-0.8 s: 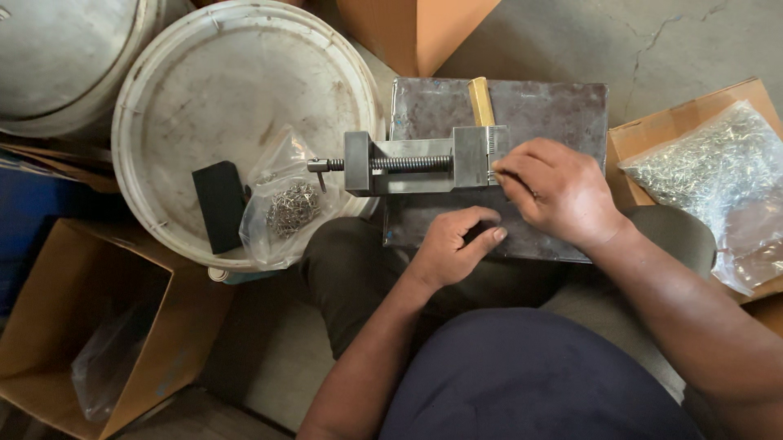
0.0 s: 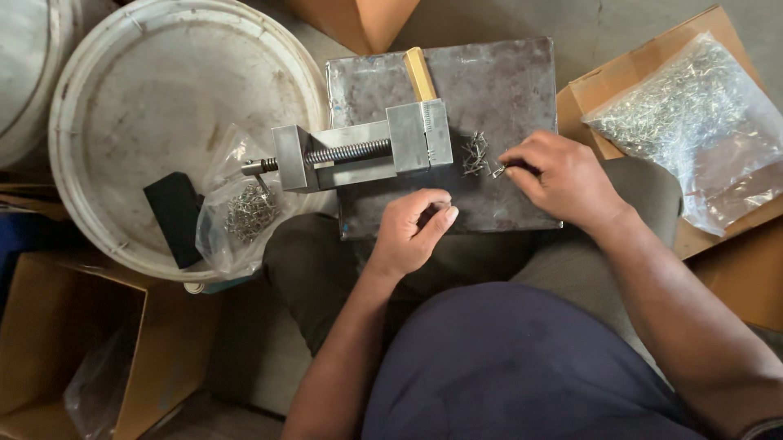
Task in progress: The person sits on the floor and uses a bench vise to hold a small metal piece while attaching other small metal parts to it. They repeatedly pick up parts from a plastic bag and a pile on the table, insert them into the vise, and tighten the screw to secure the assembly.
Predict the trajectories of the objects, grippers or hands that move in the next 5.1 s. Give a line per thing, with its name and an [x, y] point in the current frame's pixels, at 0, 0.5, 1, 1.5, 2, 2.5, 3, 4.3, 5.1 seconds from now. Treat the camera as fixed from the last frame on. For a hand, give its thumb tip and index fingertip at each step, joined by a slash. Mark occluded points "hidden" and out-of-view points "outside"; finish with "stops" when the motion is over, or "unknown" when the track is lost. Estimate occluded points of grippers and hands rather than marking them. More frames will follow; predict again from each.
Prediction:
small metal pin: [499, 171] [490, 173] [457, 201] [434, 144] [431, 149] hidden hidden hidden hidden
small metal pin: hidden hidden [506, 160] [505, 161] [504, 162] [503, 163] [502, 172] [452, 206] [433, 144]
right hand: [509, 172]/[506, 161] [498, 179]/[498, 173] [471, 201]/[467, 196] [449, 143]/[449, 135] [438, 149]/[437, 140] [522, 153]/[522, 143] [512, 169]/[514, 162] [469, 206]/[468, 197] [448, 141]/[447, 132]

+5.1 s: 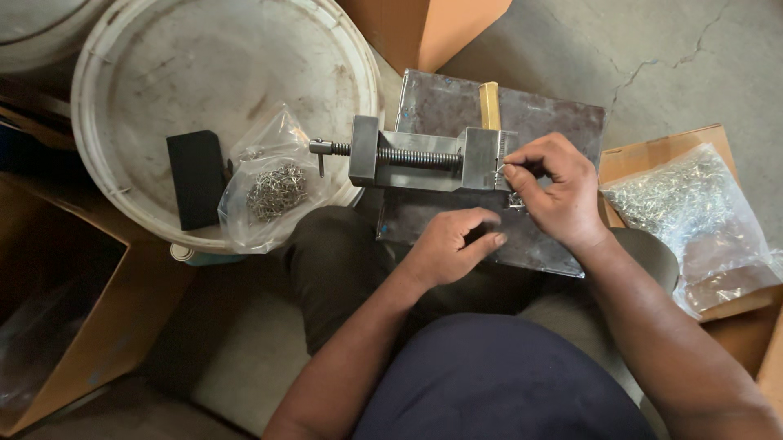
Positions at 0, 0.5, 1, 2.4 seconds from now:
small metal pin: hidden hidden [537, 211] [513, 218]
right hand: [511, 169]/[513, 161] [530, 177]/[527, 167] [549, 216]/[551, 204] [527, 216]/[522, 220]

